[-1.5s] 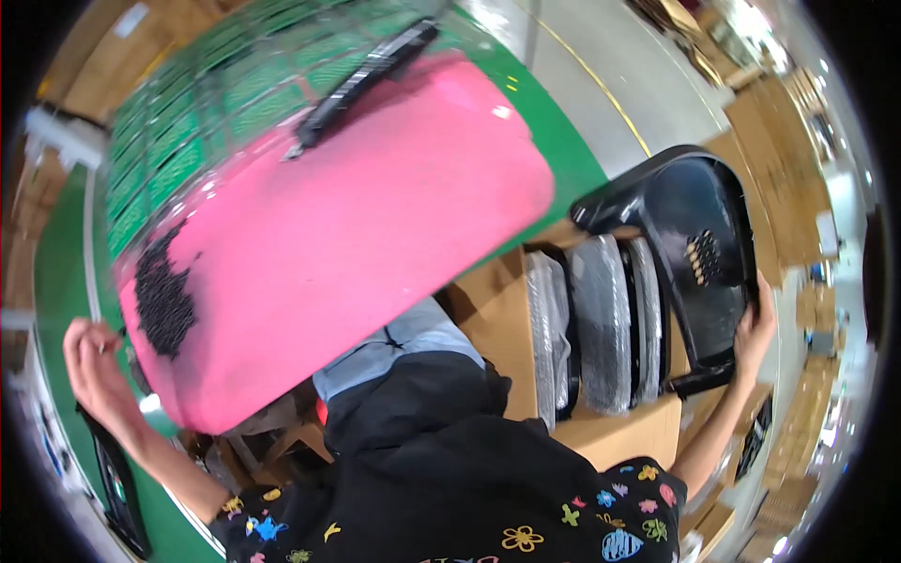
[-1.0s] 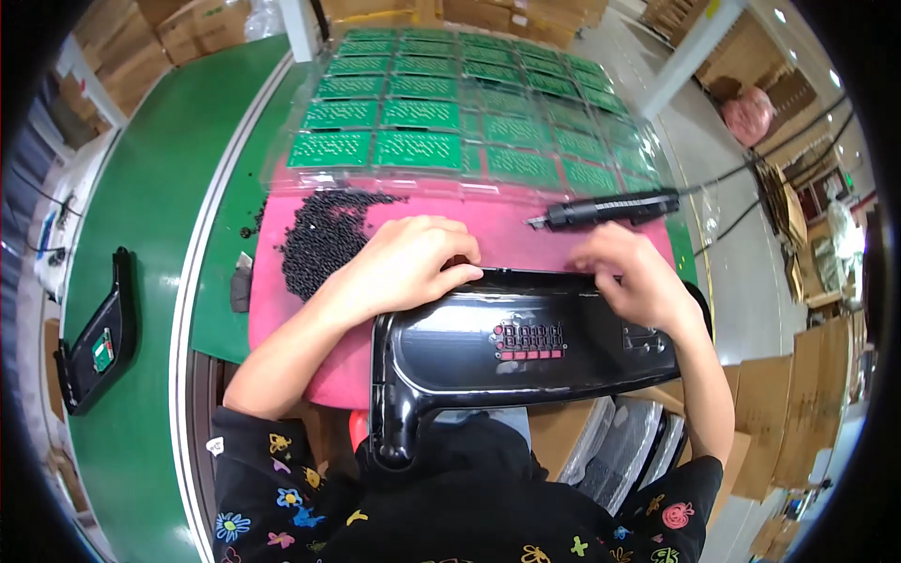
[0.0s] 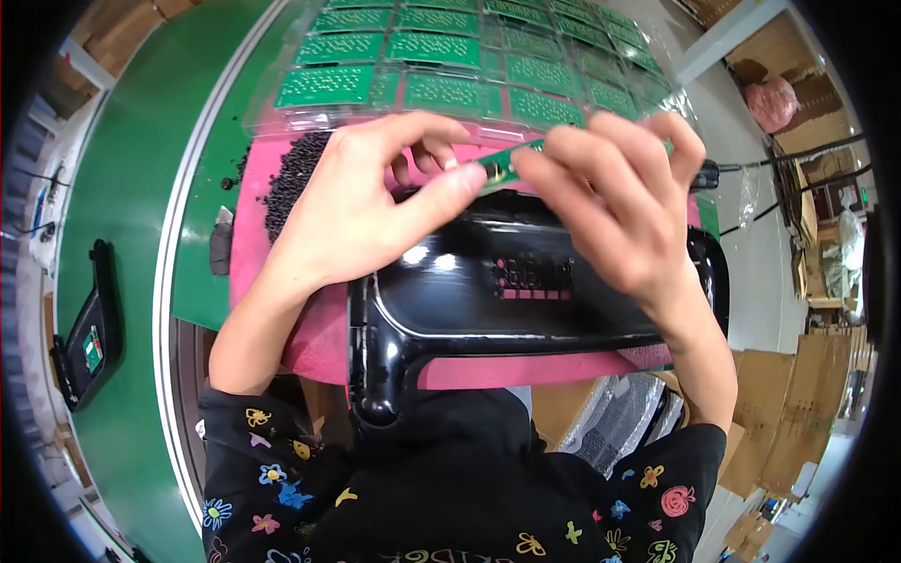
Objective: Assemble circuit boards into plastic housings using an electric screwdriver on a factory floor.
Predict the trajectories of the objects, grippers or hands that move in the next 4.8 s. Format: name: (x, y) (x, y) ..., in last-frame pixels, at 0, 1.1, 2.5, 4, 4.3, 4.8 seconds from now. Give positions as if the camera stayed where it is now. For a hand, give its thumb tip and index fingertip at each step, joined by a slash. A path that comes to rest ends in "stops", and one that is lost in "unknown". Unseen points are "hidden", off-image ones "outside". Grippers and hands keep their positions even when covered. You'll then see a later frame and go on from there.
green circuit board: (510, 163) (543, 307) (527, 263) (501, 267) stops
black electric screwdriver: (701, 175) (701, 175) (701, 175) (664, 211) (679, 273) (667, 301)
small bunch of black screws: hidden hidden hidden hidden (518, 239) (495, 255)
left hand: (472, 182)/(456, 129) (466, 322)/(502, 259) (467, 301)/(485, 234) (462, 217)/(470, 202) (473, 246)/(487, 211) (476, 259)/(491, 226)
right hand: (557, 183)/(540, 151) (584, 350)/(596, 285) (576, 310)/(585, 248) (793, 221)/(736, 124) (816, 328)/(796, 242) (800, 385)/(795, 278)

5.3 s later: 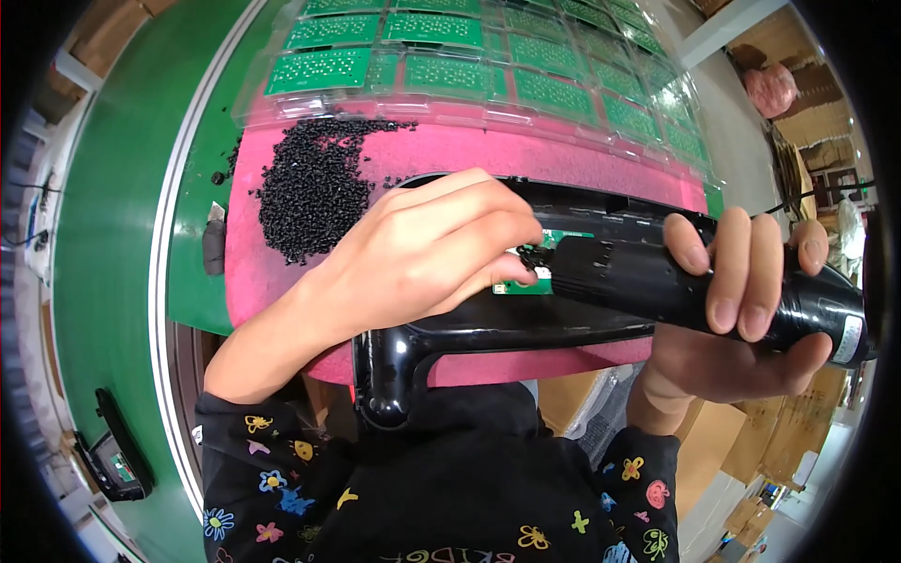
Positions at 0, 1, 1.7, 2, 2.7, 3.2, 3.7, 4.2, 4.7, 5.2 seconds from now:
green circuit board: (538, 270) (558, 272) (548, 269) stops
black electric screwdriver: (707, 293) (729, 264) (724, 258) (715, 342) (692, 286) (687, 248) (679, 208) (718, 322) (713, 331) (690, 305)
left hand: (508, 264)/(526, 227) (507, 300)/(515, 279) (500, 286)/(497, 272) (514, 297)/(522, 269) (500, 254)/(499, 237) (491, 237)/(485, 226) (500, 241)/(487, 230) (521, 290)/(519, 262) (512, 243)/(515, 243) (520, 222)/(500, 214)
right hand: (815, 374)/(814, 262) (768, 262)/(754, 205) (747, 256)/(728, 196) (793, 452)/(817, 339) (764, 351)/(753, 228) (693, 249)/(670, 181) (648, 201)/(625, 154) (828, 395)/(819, 304) (793, 418)/(791, 310) (686, 352)/(671, 252)

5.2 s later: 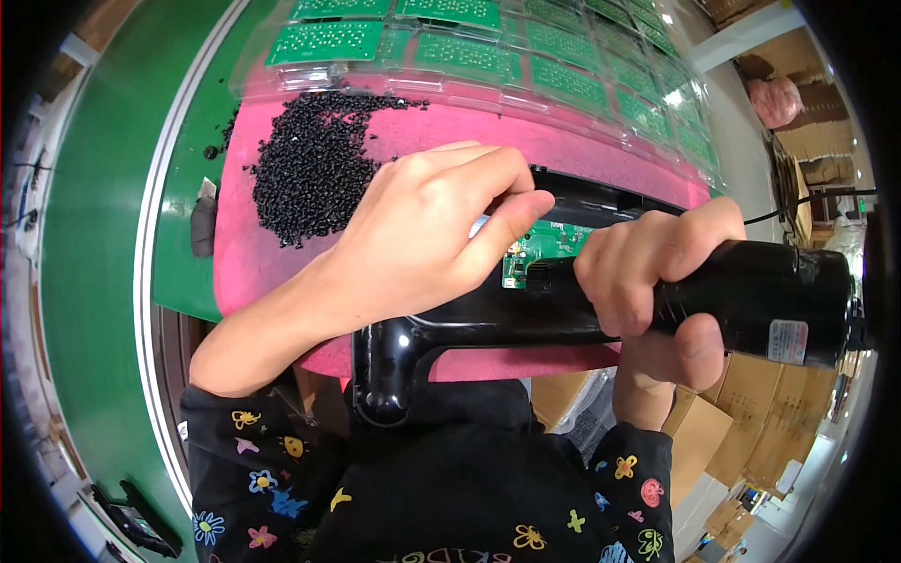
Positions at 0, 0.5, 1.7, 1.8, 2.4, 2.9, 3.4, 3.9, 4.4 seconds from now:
green circuit board: (546, 252) (546, 252) (546, 252) (546, 252) (565, 258) stops
black electric screwdriver: (697, 293) (694, 322) (708, 318) (713, 309) (756, 299) (746, 277) (744, 285) (720, 286) (727, 310)
left hand: (528, 205)/(508, 197) (516, 243)/(511, 224) (504, 259)/(504, 246) (516, 268)/(519, 249) (506, 286)/(534, 238) (497, 282)/(522, 244) (500, 279)/(524, 241) (514, 297)/(539, 259) (511, 273)/(524, 264)
right hand: (706, 333)/(686, 237) (664, 378)/(667, 265) (799, 405)/(783, 281) (816, 404)/(806, 291) (797, 364)/(781, 270) (778, 300)/(745, 239) (779, 311)/(751, 249) (807, 336)/(789, 271) (812, 389)/(815, 318)

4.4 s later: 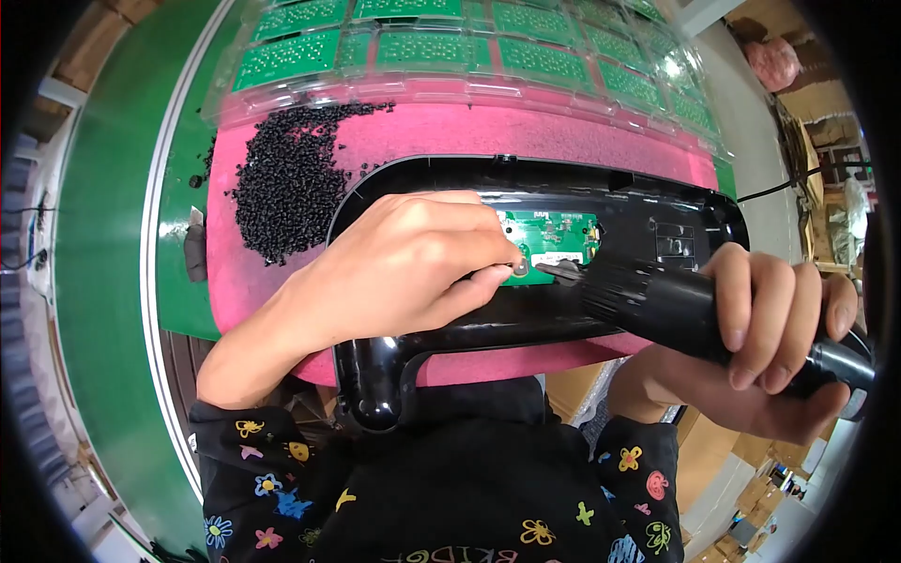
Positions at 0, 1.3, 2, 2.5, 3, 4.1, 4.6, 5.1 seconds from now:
black plastic housing: (542, 256) (542, 256) (540, 238) (560, 238) (666, 67) hidden hidden hidden
green circuit board: (545, 246) (545, 246) (545, 246) (526, 266) (611, 444) hidden hidden hidden
black electric screwdriver: (721, 321) (746, 271) (568, 123) (672, 123) (677, 137) stops
black plastic housing: hidden hidden (669, 421) (669, 421) (669, 421) (669, 421) (669, 421) (624, 389)
left hand: (490, 273)/(502, 263) (479, 254)/(493, 240) (387, 167)/(406, 122) (427, 196)/(413, 177) (575, 216)/(527, 207) unknown
right hand: (824, 412)/(832, 325) (777, 289)/(744, 215) (613, 251)/(609, 196) (728, 147)/(715, 135) unknown

